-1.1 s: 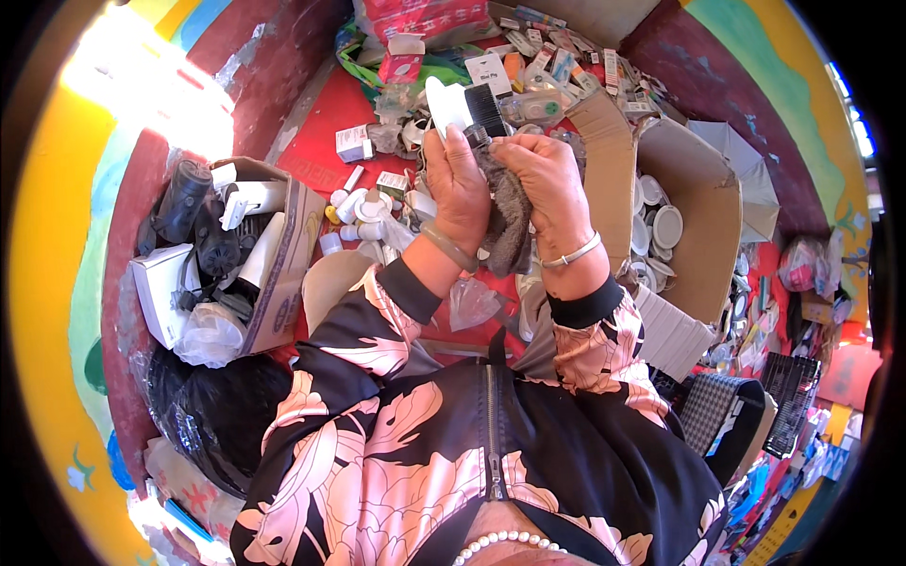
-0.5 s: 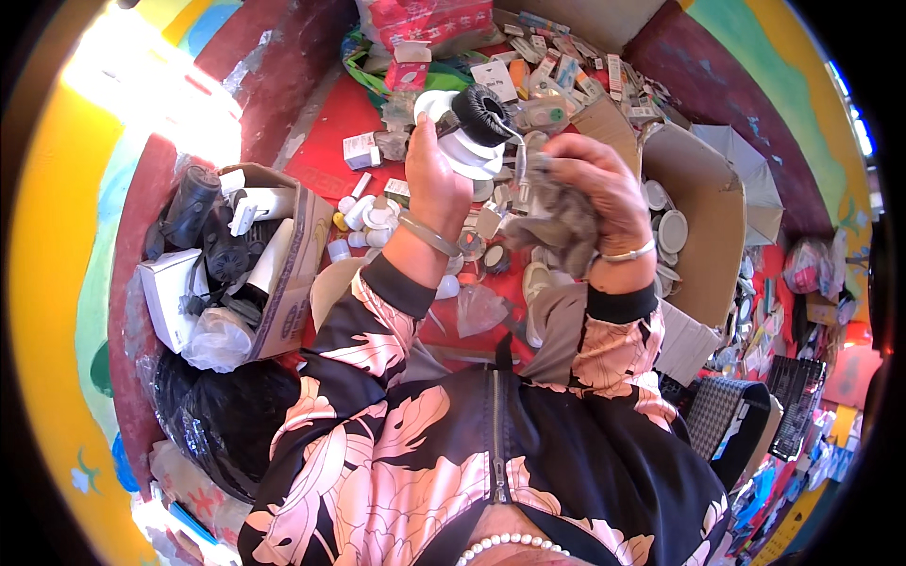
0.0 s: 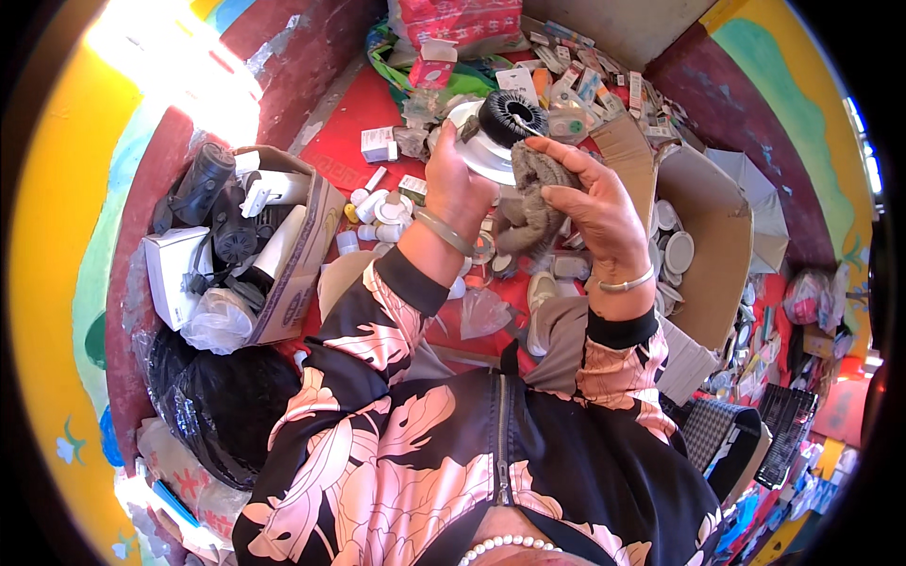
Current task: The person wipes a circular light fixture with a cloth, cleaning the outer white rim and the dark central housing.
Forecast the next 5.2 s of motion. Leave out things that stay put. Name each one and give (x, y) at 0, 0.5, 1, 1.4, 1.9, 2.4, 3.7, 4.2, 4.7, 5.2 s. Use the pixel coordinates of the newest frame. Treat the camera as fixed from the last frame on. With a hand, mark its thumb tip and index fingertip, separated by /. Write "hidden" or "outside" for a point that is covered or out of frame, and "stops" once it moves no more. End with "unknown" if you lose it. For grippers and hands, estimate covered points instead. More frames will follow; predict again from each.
round white light fixture with black finned housing: (497, 133) (515, 124) (524, 121) (534, 126) (528, 124) (518, 126) (483, 119) (495, 105) (477, 100) (465, 108)
gray-brown cloth: (535, 201) (526, 193) (556, 208) (572, 206) (566, 205) (544, 193) (510, 188) (497, 178) (492, 191) (527, 198)
left hand: (453, 117)/(486, 102) (470, 127)/(507, 112) (496, 136)/(518, 127) (505, 133)/(525, 142) (516, 145)/(525, 152) (508, 140)/(514, 154) (430, 114)/(468, 93) (453, 121)/(485, 110) (430, 110)/(462, 90) (412, 107)/(444, 80)
right hand: (548, 183)/(536, 149) (541, 160)/(548, 144) (572, 154)/(580, 143) (585, 154)/(589, 139) (563, 164)/(573, 151) (542, 181)/(546, 146) (514, 171)/(515, 145) (510, 160)/(512, 135) (512, 167)/(506, 145) (536, 170)/(528, 144)

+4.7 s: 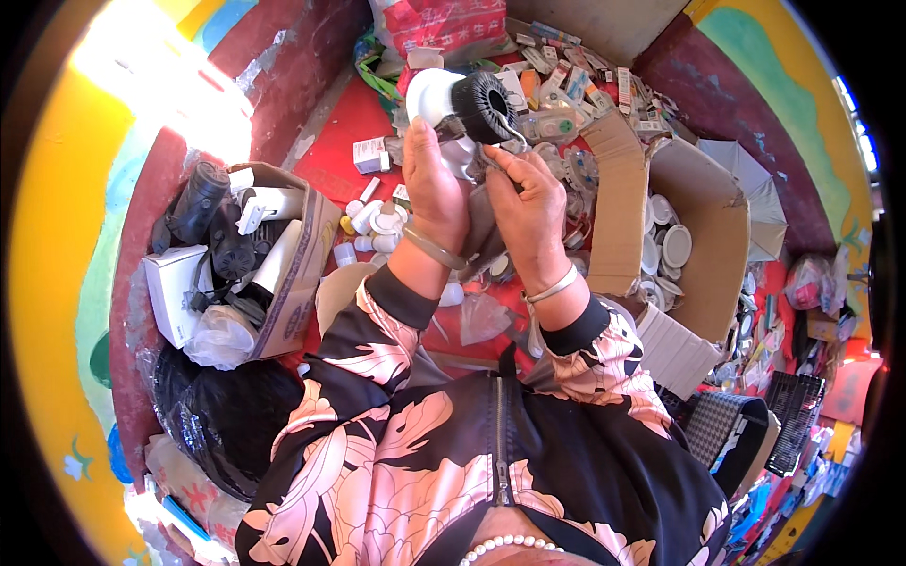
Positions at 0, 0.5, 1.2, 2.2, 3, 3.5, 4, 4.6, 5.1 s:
round white light fixture with black finned housing: (459, 108) (449, 116) (444, 103) (484, 117) (525, 132) (548, 158) (539, 155) (485, 132) (463, 122)
gray-brown cloth: (478, 198) (513, 203) (478, 211) (521, 222) (515, 223) (536, 237) (563, 211) (549, 271) (558, 245)
left hand: (412, 121)/(443, 99) (396, 118)/(427, 89) (380, 109)/(414, 79) (413, 107)/(455, 81) (495, 151)/(507, 162) (531, 183)/(525, 194) (516, 170)/(521, 180) (420, 122)/(459, 101) (403, 125)/(431, 101)
right hand: (497, 173)/(491, 152) (520, 175)/(512, 149) (493, 179)/(481, 157) (573, 218)/(563, 201) (545, 174)/(552, 169) (560, 166)/(566, 166) (641, 142)/(641, 128) (601, 201)/(578, 207) (630, 160)/(616, 159)

